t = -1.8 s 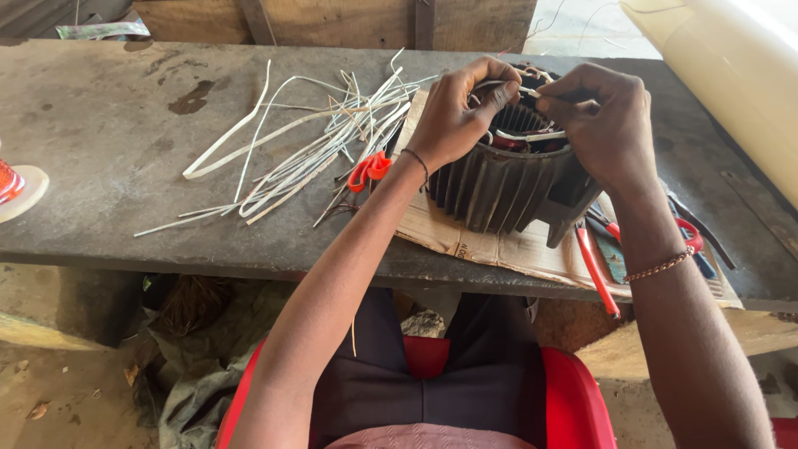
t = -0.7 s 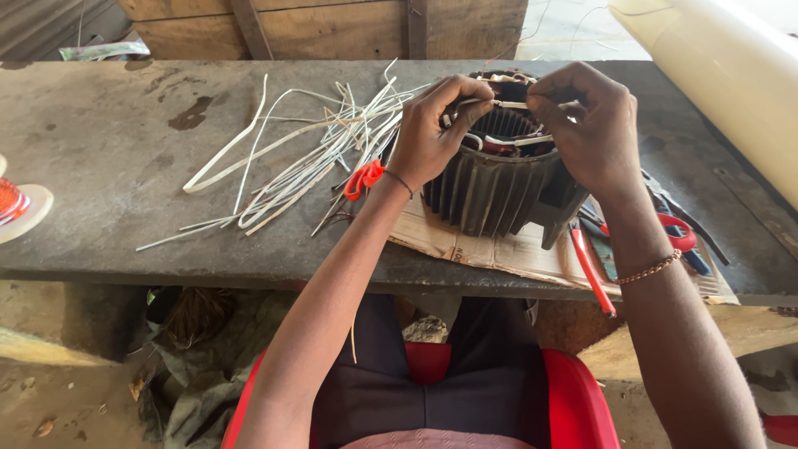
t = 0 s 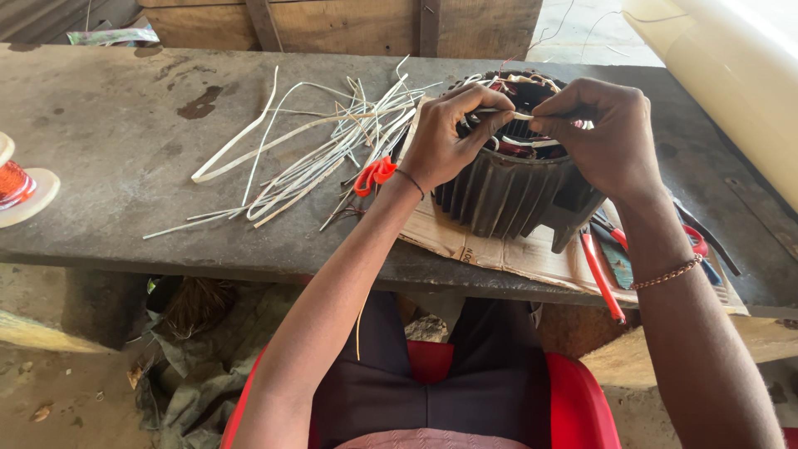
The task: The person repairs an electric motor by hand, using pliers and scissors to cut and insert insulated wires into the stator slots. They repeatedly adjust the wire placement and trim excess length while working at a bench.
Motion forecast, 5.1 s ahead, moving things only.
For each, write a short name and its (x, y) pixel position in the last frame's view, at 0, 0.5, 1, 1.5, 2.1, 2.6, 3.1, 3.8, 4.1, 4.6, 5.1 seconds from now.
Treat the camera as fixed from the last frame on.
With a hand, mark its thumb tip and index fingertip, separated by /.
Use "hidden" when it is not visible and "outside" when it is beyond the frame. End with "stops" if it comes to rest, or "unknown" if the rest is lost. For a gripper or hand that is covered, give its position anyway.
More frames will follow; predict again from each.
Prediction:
white sleeved wire: (521, 116) (527, 111) (527, 112) (525, 110) (543, 114) (512, 108) (523, 113) (509, 108) (507, 106) (507, 107) (499, 109)
left hand: (508, 117)/(507, 112) (509, 114)/(511, 106) (510, 115)/(514, 109) (520, 132)/(522, 95) (530, 119)/(531, 107) (483, 125)/(488, 95) (511, 121)/(514, 112) (488, 118)/(492, 102) (479, 116)/(479, 98) (478, 117)/(482, 102) (482, 118)/(485, 98)
right hand: (535, 124)/(541, 110) (545, 110)/(548, 95) (541, 117)/(544, 98) (558, 98)/(551, 87) (556, 124)/(563, 111) (567, 120)/(570, 103) (542, 116)/(544, 102) (559, 119)/(561, 101) (560, 123)/(561, 104) (552, 117)/(560, 98) (498, 117)/(502, 105)

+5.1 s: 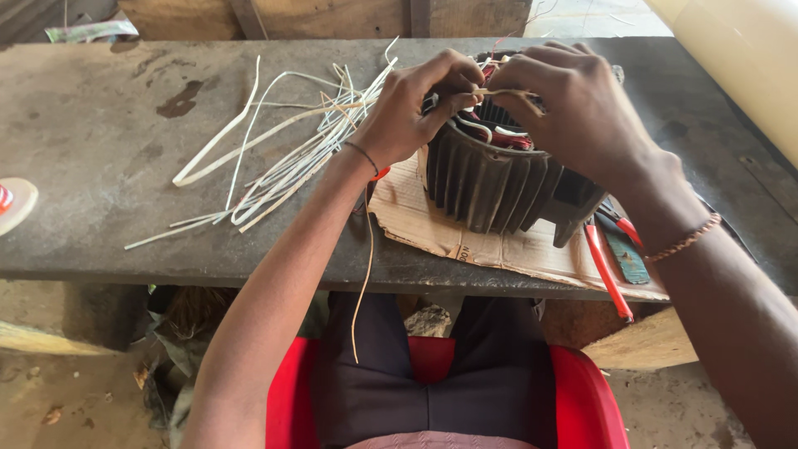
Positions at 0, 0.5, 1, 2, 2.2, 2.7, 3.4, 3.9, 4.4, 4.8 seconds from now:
white sleeved wire: (494, 92) (511, 92) (512, 92) (528, 94) (514, 93) (515, 94) (510, 122) (510, 119) (515, 117) (500, 120)
left hand: (477, 103)/(479, 81) (496, 111)/(499, 87) (499, 102)/(505, 88) (514, 104)/(517, 92) (485, 113)/(489, 76) (473, 111)/(479, 90) (460, 96)/(468, 106) (475, 98)/(470, 92) (487, 98)/(464, 72) (482, 96)/(466, 74)
right hand: (493, 102)/(497, 88) (544, 101)/(547, 83) (532, 100)/(538, 90) (537, 98)/(540, 86) (562, 98)/(564, 73) (568, 112)/(567, 91) (566, 116)/(552, 108) (570, 119)/(553, 113) (598, 128)/(557, 117) (560, 123)/(531, 119)

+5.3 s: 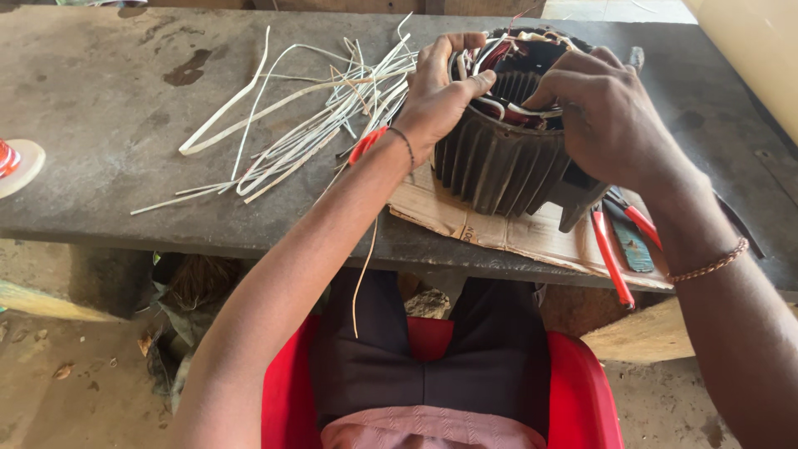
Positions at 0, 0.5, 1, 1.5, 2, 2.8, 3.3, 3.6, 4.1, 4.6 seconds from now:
black finned motor stator: (514, 127) (514, 127) (529, 125) (537, 122) (521, 134) (512, 138) (491, 132) (489, 128) (496, 105) (507, 129)
red-handled cutting pliers: (616, 229) (616, 229) (616, 229) (616, 229) (606, 300) (589, 304) (654, 280) (656, 239) (655, 191) (655, 191)
red-handled scissors: (664, 201) (664, 201) (664, 201) (664, 201) (664, 201) (664, 201) (700, 195) (696, 193) (732, 151) (732, 151)
blue-handled pliers: (713, 216) (713, 216) (713, 216) (713, 216) (713, 216) (713, 216) (728, 233) (747, 229) (755, 184) (755, 184)
flat file with teal handle: (631, 246) (631, 246) (631, 246) (631, 246) hidden hidden (621, 205) (626, 181) (715, 203) (715, 203)
white sleeved wire: (524, 111) (527, 108) (543, 112) (543, 112) hidden hidden hidden hidden hidden hidden
left hand: (492, 74)/(483, 39) (489, 73)/(478, 50) (474, 72)/(466, 51) (470, 52)/(445, 22) outside (464, 214)/(461, 183) (388, 132)/(394, 96) (396, 107)/(404, 82) (516, 176)/(505, 123) (457, 156)/(465, 119)
right hand: (579, 113)/(539, 105) (573, 102)/(537, 84) (695, 59)/(689, 36) (643, 57)/(630, 47) (614, 196)/(651, 180) (547, 329)/(580, 268) (633, 316)/(634, 261) (646, 275)/(652, 237) (589, 60)/(566, 52) (602, 99)/(572, 89)

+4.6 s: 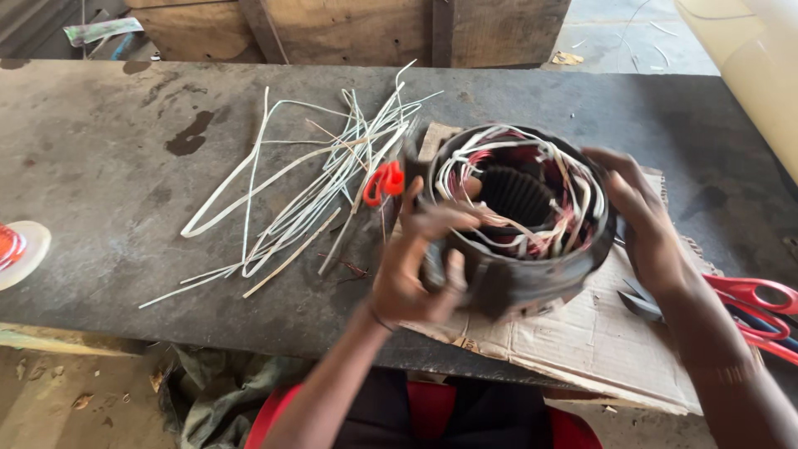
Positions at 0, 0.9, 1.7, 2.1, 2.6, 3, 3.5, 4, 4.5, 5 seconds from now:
thin copper wire: hidden (516, 213) (557, 249) (558, 210) (604, 195) (617, 201) (580, 197) (573, 209) (653, 217) (652, 242)
left hand: (459, 246)/(467, 215) (405, 221)/(401, 190) (515, 255)/(535, 237) (542, 263)/(541, 249) (573, 241)/(584, 223) (573, 234)/(593, 216) (597, 243)/(562, 223) (622, 302)/(628, 304) (561, 228)/(550, 228) (577, 197)/(583, 207)
right hand: (614, 182)/(583, 157) (578, 180)/(563, 161) (574, 262)/(583, 244) (571, 218)/(573, 200) (616, 183)/(620, 173) (653, 180)/(648, 170) (614, 160)/(588, 153) (590, 189)/(575, 170) (758, 199)/(730, 209) (686, 241)/(666, 242)

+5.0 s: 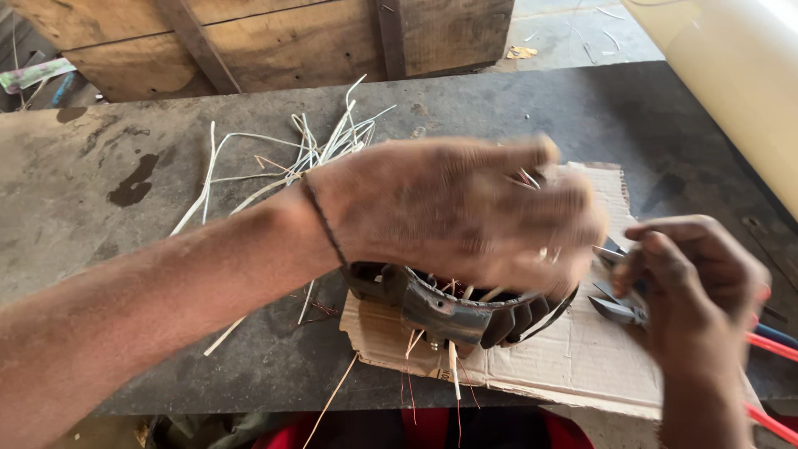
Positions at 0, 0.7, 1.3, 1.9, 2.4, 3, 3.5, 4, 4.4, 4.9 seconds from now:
thin copper wire: (617, 243) (559, 242) (575, 248) (481, 230) (508, 216) (533, 203) (502, 221) (531, 196) (551, 180) (499, 200)
left hand: (534, 213)/(541, 223) (495, 264)/(485, 286) (510, 240)/(573, 261) (460, 215)/(462, 199) (594, 274)/(577, 275) (583, 168)/(599, 132) (514, 169)/(507, 172) (627, 226)/(619, 217) (576, 176)/(560, 148) (518, 155)/(500, 136)
right hand: (650, 237)/(632, 239) (603, 236)/(590, 235) (595, 244)/(585, 241) (428, 317)/(434, 263) (538, 200)/(511, 178) (496, 268)/(520, 210) (617, 231)/(599, 240) (607, 111)/(592, 126) (491, 267)/(512, 215) (610, 277)/(582, 261)

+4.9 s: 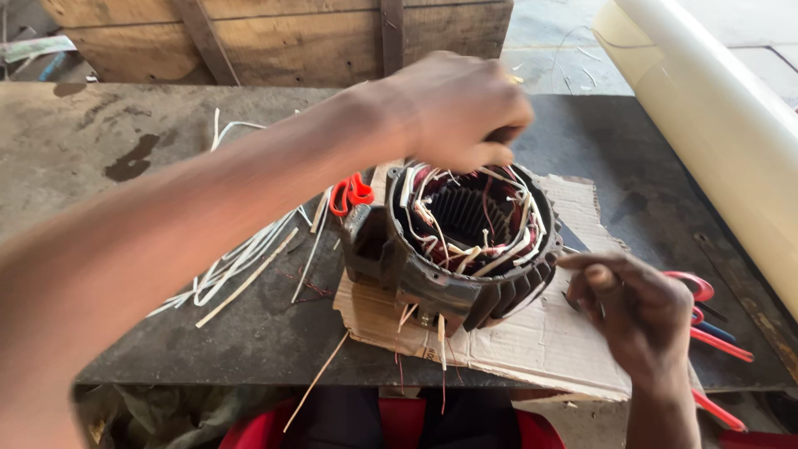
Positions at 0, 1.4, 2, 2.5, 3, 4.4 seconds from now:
thin copper wire: (489, 202) (548, 271) (456, 288) (502, 258) (545, 230) (566, 269)
left hand: (508, 162)/(493, 144) (492, 259)/(500, 245) (456, 242)/(465, 231) (451, 236)/(458, 230) (496, 257)/(499, 248) (512, 282)/(511, 273)
right hand: (583, 278)/(559, 262) (608, 299)/(603, 286) (482, 338)/(479, 319) (444, 225)/(451, 217) (590, 188)/(608, 190) (614, 270)/(624, 281)

